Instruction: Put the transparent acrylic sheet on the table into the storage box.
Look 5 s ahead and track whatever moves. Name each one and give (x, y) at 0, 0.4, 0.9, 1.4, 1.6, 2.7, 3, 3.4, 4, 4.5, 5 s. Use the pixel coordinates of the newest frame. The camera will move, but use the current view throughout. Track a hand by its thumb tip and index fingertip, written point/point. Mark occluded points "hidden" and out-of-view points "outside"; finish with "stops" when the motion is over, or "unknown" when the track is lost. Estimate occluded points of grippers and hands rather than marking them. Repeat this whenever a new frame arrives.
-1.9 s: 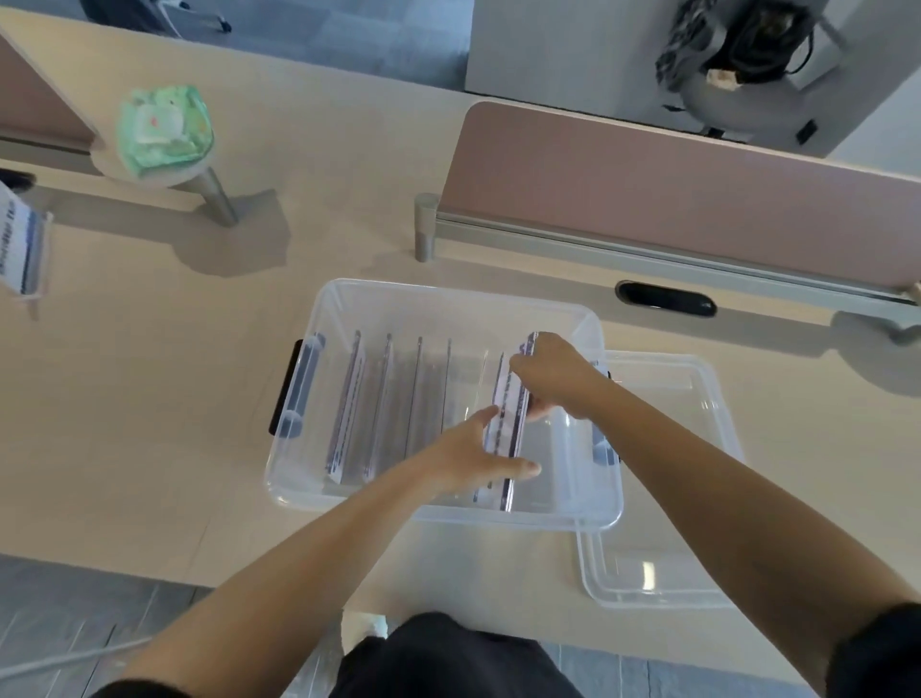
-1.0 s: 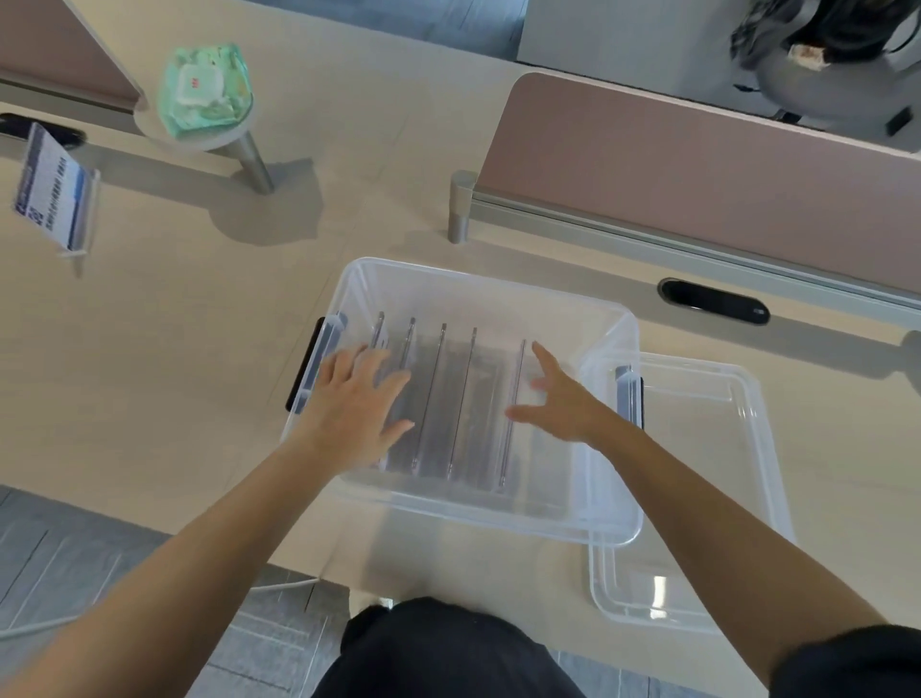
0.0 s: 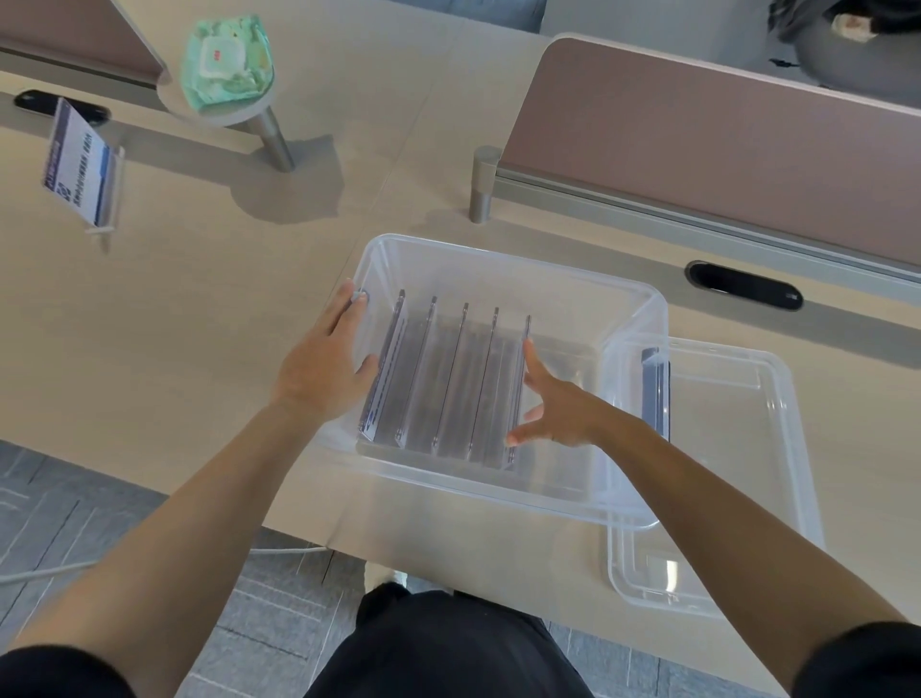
acrylic sign holder with printed card: (82, 164) (82, 164) (82, 164) (82, 164) (82, 164) (82, 164) (82, 164) (82, 164) (82, 164) (71, 161) outside
left hand: (367, 353)/(357, 293) (368, 353)/(357, 293) (367, 356)/(357, 296) (491, 407)/(461, 412) (488, 408)/(458, 421) (457, 352)/(441, 368) (285, 279)/(288, 286) (39, 237)/(55, 257) (25, 168)/(16, 185) (63, 182)/(73, 180) outside/(13, 201)
right hand: (502, 441)/(523, 339) (500, 433)/(522, 337) (499, 437)/(523, 337) (500, 438)/(522, 340) (499, 436)/(522, 341) (489, 350)/(504, 355) (333, 267)/(349, 260) (107, 178)/(143, 172) (31, 109)/(84, 129) (47, 121)/(77, 124) outside/(10, 115)

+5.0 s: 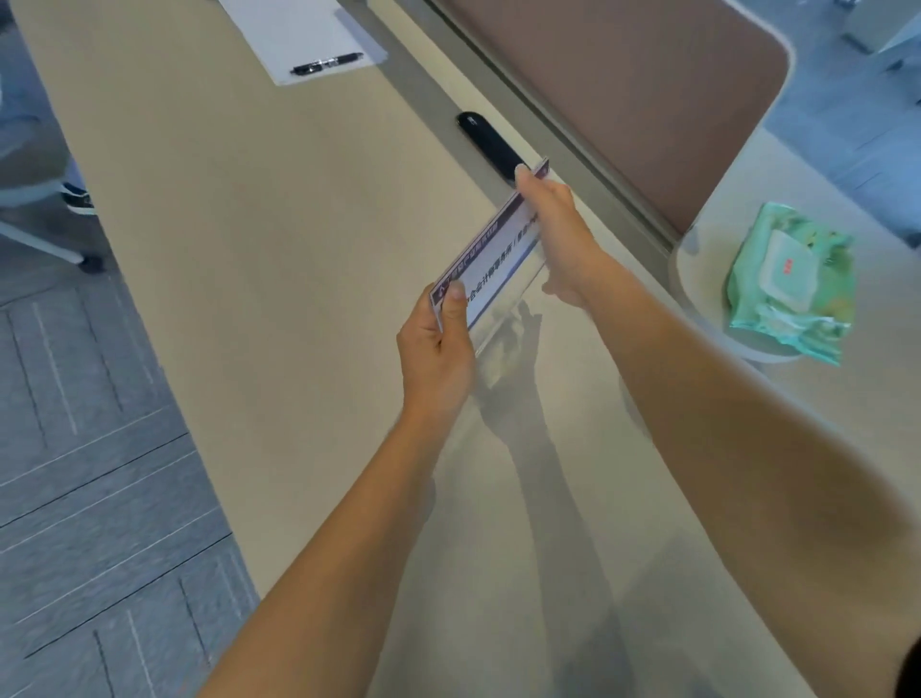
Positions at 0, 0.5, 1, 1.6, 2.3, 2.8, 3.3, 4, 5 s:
acrylic sign holder with printed card: (491, 256) (805, 570) hidden hidden outside outside outside outside outside
left hand: (455, 286)/(465, 310) outside/(766, 588) unknown
right hand: (512, 170)/(517, 196) (826, 404)/(796, 368) unknown

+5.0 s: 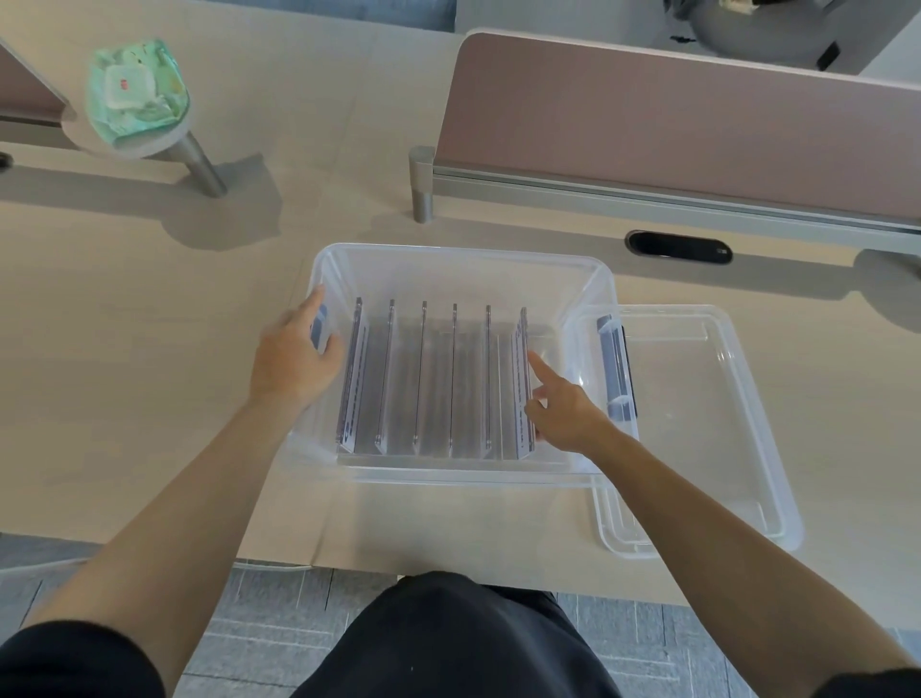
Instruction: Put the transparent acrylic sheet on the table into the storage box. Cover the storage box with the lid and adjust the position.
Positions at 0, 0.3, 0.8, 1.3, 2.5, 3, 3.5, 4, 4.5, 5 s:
acrylic sign holder with printed card: (520, 386) (517, 385) (516, 383) (515, 359) stops
clear plastic box lid: (688, 427) (688, 427) (688, 427) (688, 427) (680, 429) (712, 414) (851, 380) (882, 379) (806, 414) (800, 415)
left hand: (332, 335)/(318, 288) (332, 334)/(318, 288) (332, 335)/(318, 287) (356, 339)/(350, 321) (653, 398)/(647, 313) (678, 378)/(674, 282) (777, 297)/(781, 266) (776, 271)/(768, 251) (738, 420)/(713, 396) (749, 430)/(684, 374)
right hand: (528, 397)/(528, 348) (519, 401)/(522, 349) (519, 399)/(521, 348) (535, 347)/(539, 364) (745, 381)/(755, 398) (758, 382)/(773, 377) (839, 301)/(833, 286) outside (891, 429)/(885, 429) (912, 420)/(897, 425)

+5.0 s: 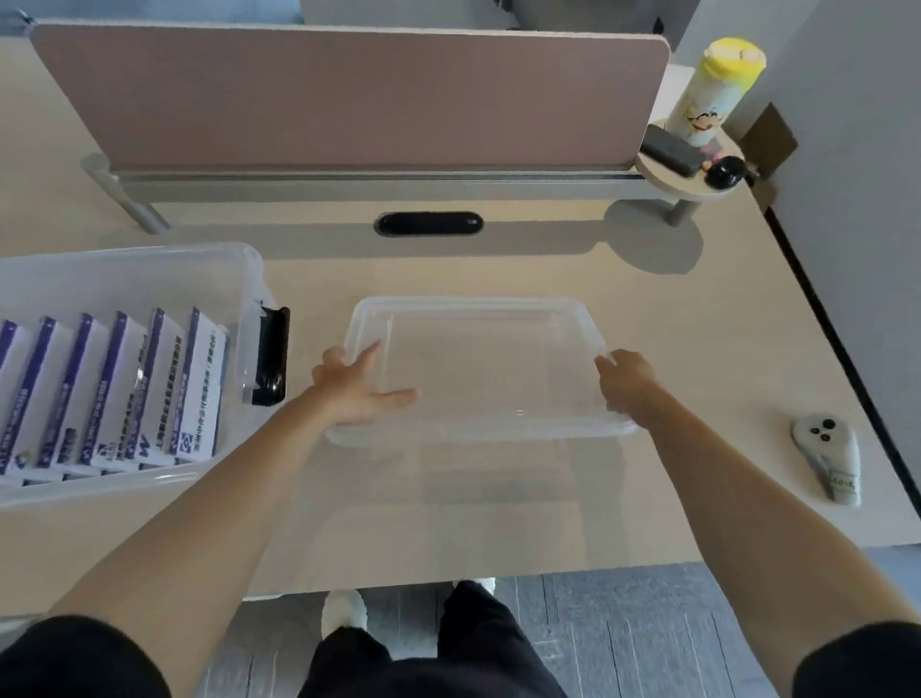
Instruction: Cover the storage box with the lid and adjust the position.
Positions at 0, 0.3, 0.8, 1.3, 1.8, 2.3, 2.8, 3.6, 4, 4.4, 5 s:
clear plastic box lid: (479, 370) (504, 358) (309, 265) outside outside (58, 367) (159, 352) (254, 341) (250, 340) (244, 340) (252, 341)
clear storage box with black latches: (101, 374) (101, 374) (101, 374) (101, 374) (101, 374) (107, 385) (189, 368) (264, 359) stops
left hand: (417, 393)/(378, 347) (382, 354)/(359, 362) (79, 279)/(79, 284) outside outside outside outside (100, 336)/(93, 306) (193, 303)/(180, 261) (230, 314)/(215, 265) (102, 305)/(62, 290)
right hand: (601, 357)/(604, 364) (634, 340)/(632, 341) (498, 237)/(506, 236) (188, 288)/(200, 331) (197, 296)/(206, 326) (234, 331)/(263, 347) (320, 315)/(345, 325) (398, 299)/(414, 309) (256, 312)/(279, 266) (234, 330)/(253, 274) (338, 263)/(376, 223)

